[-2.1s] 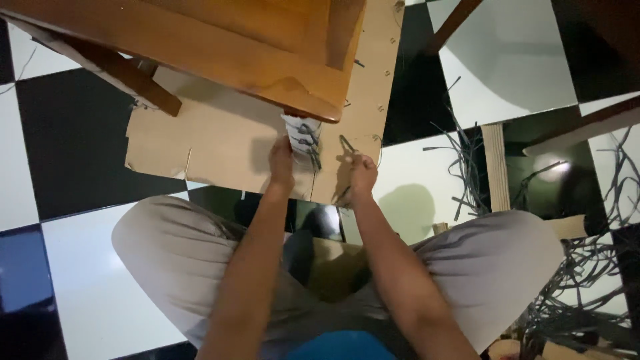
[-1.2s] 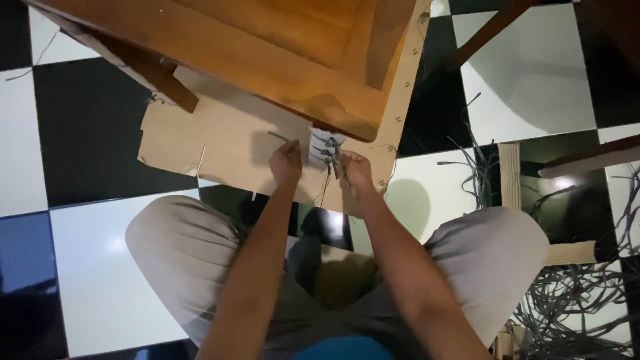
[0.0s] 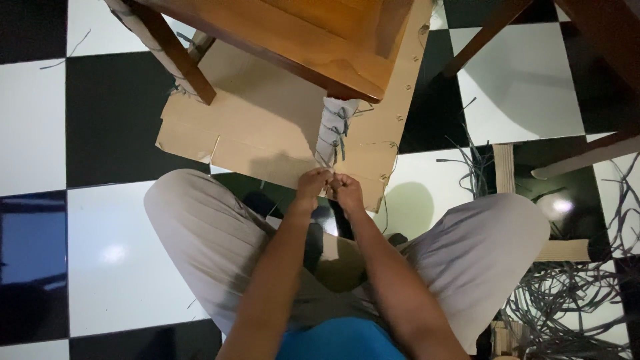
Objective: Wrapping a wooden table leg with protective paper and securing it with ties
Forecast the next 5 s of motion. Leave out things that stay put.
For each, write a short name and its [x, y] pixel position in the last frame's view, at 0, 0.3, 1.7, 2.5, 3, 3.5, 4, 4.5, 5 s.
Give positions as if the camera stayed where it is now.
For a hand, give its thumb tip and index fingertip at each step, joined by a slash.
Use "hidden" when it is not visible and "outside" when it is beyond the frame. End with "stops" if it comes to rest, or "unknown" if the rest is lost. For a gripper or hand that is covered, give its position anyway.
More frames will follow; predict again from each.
left hand: [331, 174]/[331, 174] [328, 174]/[327, 172] [323, 167]/[322, 174] [325, 172]/[328, 169] [321, 165]/[318, 164] [320, 164]/[318, 166] [327, 176]/[323, 171] [337, 178]/[335, 172] [330, 174]/[332, 169]
right hand: [332, 181]/[329, 181] [331, 185]/[333, 187] [331, 178]/[331, 177] [335, 171]/[333, 171] [342, 174]/[341, 168] [352, 163]/[354, 165] [350, 171]/[348, 171] [332, 185]/[331, 183] [336, 168]/[338, 169]

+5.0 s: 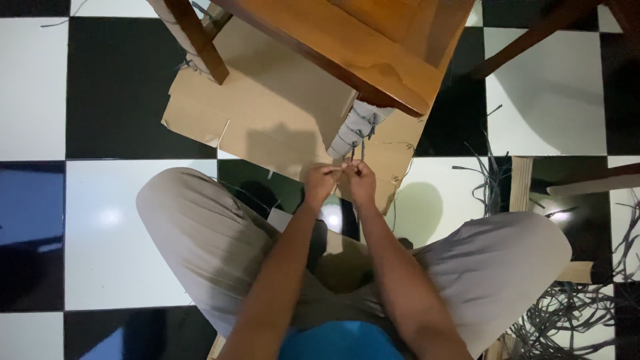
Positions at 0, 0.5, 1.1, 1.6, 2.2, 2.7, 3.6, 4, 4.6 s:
left hand: [337, 169]/[339, 165] [332, 171]/[335, 165] [334, 159]/[333, 160] [331, 159]/[333, 161] [335, 156]/[334, 160] [336, 159]/[338, 163] [337, 162]/[338, 157] [335, 157]/[336, 152] [336, 159]/[340, 161]

